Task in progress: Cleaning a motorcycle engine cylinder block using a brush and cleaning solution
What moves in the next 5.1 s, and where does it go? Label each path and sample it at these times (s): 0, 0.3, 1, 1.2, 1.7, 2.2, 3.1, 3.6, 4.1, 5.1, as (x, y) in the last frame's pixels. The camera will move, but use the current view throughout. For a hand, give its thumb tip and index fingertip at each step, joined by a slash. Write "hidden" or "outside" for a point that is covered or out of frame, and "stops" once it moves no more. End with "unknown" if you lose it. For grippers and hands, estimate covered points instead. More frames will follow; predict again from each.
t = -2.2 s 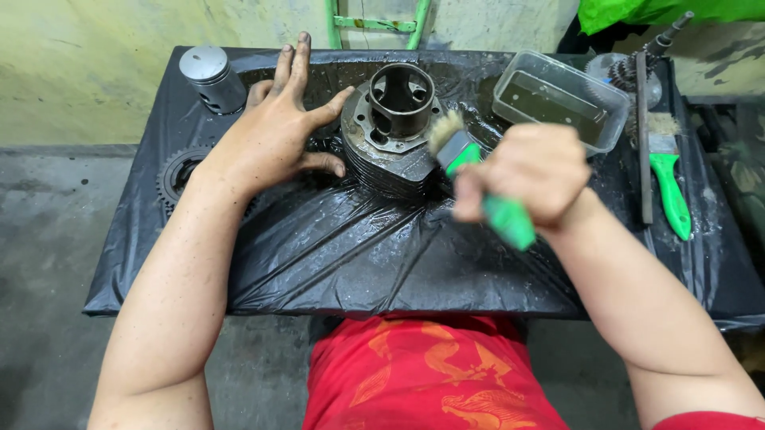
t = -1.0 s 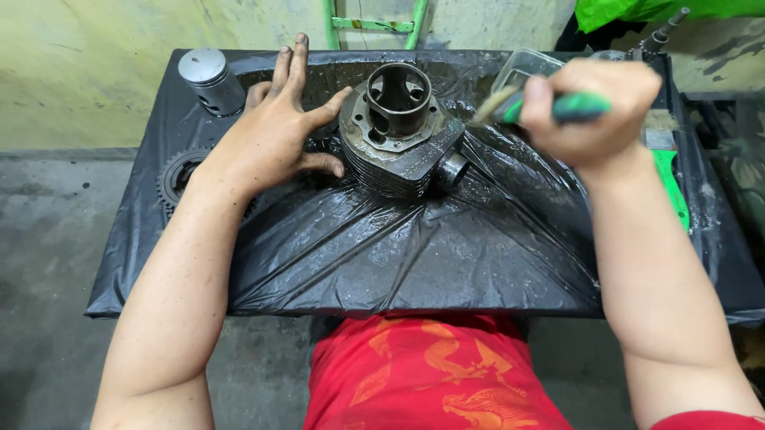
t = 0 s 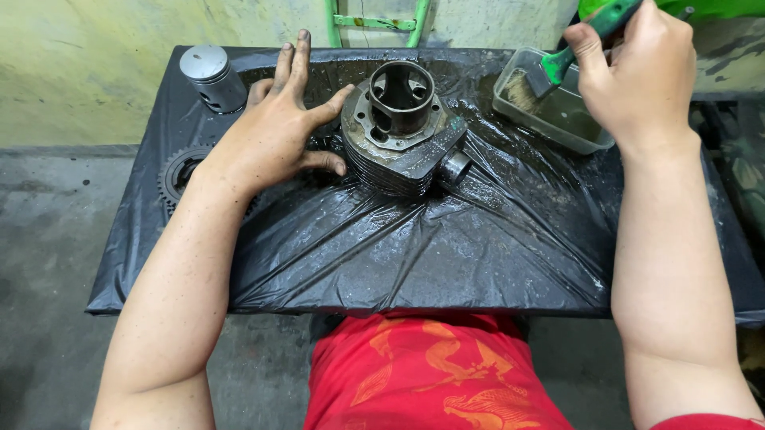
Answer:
green-handled paintbrush: (567, 56) (572, 60) (582, 67) (582, 68) (590, 57) (527, 100) (461, 185) (457, 198) (428, 192) (530, 106)
right hand: (573, 24)/(617, 37) (561, 27)/(614, 54) (561, 30)/(621, 47) (565, 29)/(621, 44) outside/(636, 43) (531, 64)/(540, 79) (460, 202)/(458, 191) (453, 206)/(457, 204) (425, 212)/(426, 195) (528, 74)/(536, 82)

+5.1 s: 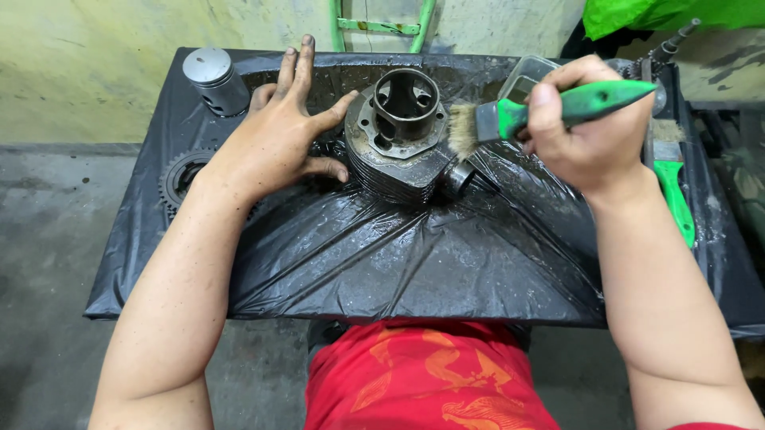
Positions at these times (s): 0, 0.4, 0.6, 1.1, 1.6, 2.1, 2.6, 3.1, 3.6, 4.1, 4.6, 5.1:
green-handled paintbrush: (534, 115) (517, 132) (513, 150) (513, 141) (491, 168) (429, 181) (363, 113) (528, 89) (531, 62) (457, 185) (381, 138) (524, 100)
right hand: (533, 83)/(541, 91) (500, 156)/(520, 125) (491, 175)/(517, 132) (514, 119)/(543, 135) (487, 153)/(509, 161) (422, 189)/(429, 179) (352, 123)/(367, 102) (533, 70)/(542, 71) (537, 41)/(551, 52) (447, 180)/(468, 184) (373, 154)/(380, 132) (518, 93)/(524, 86)

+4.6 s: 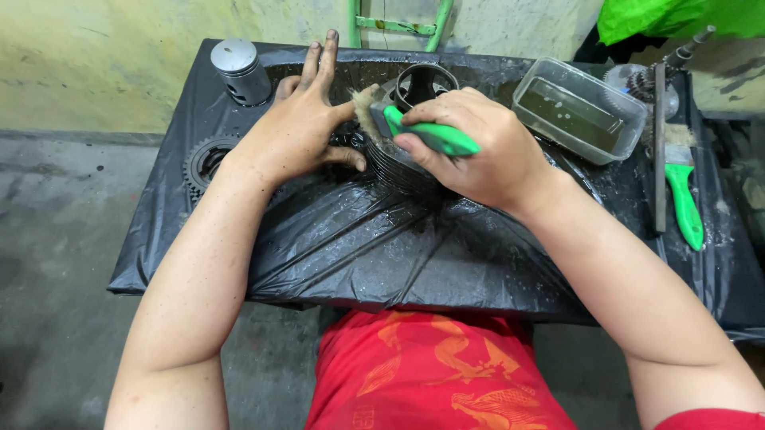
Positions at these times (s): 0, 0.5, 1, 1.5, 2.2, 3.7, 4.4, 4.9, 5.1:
green-handled paintbrush: (406, 125) (543, 97) (543, 54) (496, 139) (398, 135) (511, 81) (464, 133) (434, 139) (461, 131)
right hand: (398, 141)/(406, 120) (538, 89)/(545, 82) (545, 27)/(559, 36) (478, 135)/(517, 141) (383, 163)/(403, 148) (508, 65)/(517, 73) (459, 139)/(468, 125) (443, 168)/(433, 140) (468, 151)/(463, 130)

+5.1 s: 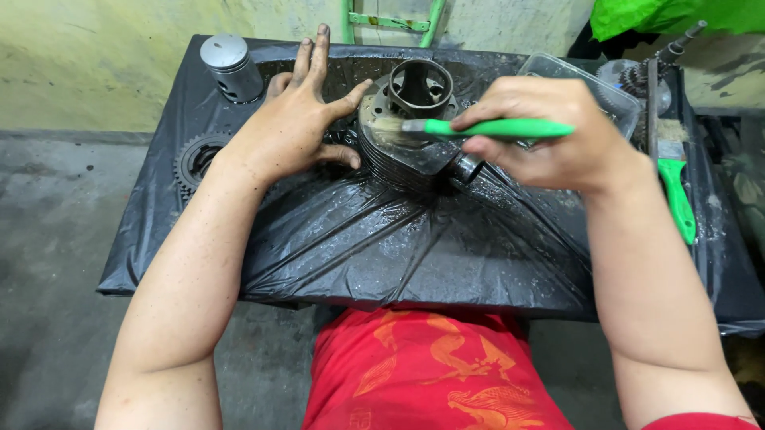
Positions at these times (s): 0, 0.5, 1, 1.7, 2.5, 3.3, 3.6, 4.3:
green-handled paintbrush: (457, 128) (470, 126) (526, 103) (501, 146) (532, 184) (565, 144) (568, 138) (567, 120)
right hand: (464, 149)/(459, 127) (484, 140)/(472, 124) (545, 108)/(527, 97) (512, 150)/(494, 143) (546, 188)/(536, 188) (587, 115)/(567, 135) (586, 110)/(578, 134) (575, 104)/(569, 116)

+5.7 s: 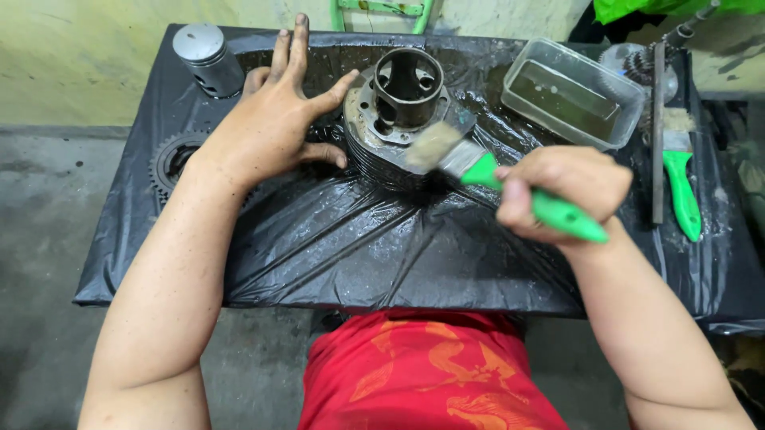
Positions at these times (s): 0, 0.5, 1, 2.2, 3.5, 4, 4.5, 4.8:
green-handled paintbrush: (500, 180) (505, 168) (509, 161) (498, 175) (510, 149) (506, 160) (498, 164) (509, 163)
right hand: (508, 171)/(505, 190) (518, 163)/(520, 181) (513, 157)/(510, 176) (489, 215)/(504, 177) (498, 172)/(514, 143) (503, 169)/(509, 158) (497, 183)/(507, 163) (511, 162)/(519, 162)

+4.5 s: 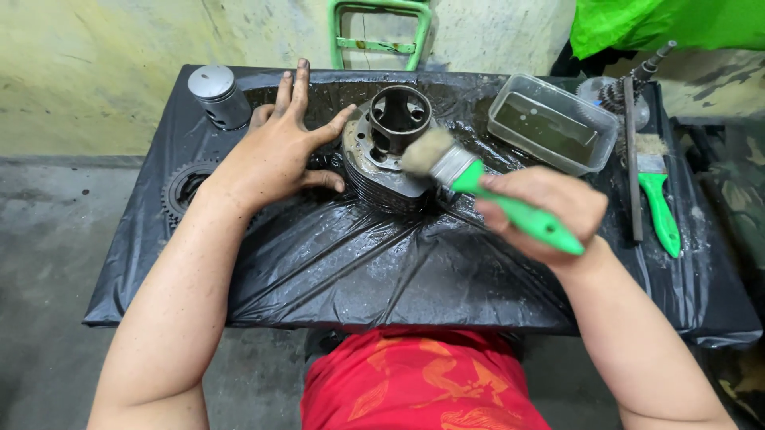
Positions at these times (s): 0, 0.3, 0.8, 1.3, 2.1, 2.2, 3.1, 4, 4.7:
green-handled paintbrush: (483, 188) (493, 187) (388, 182) (366, 137) (481, 94) (481, 104) (494, 149) (389, 136) (433, 59)
left hand: (343, 190)/(355, 105) (345, 190)/(354, 106) (345, 190)/(355, 106) (344, 193)/(347, 120) (344, 189)/(355, 108) stops
right hand: (483, 205)/(491, 186) (495, 186)/(502, 186) (381, 199)/(383, 183) (354, 153)/(358, 141) (475, 101)/(476, 86) (478, 99)/(475, 98) (488, 130)/(489, 146) (371, 157)/(384, 133) (424, 29)/(454, 20)

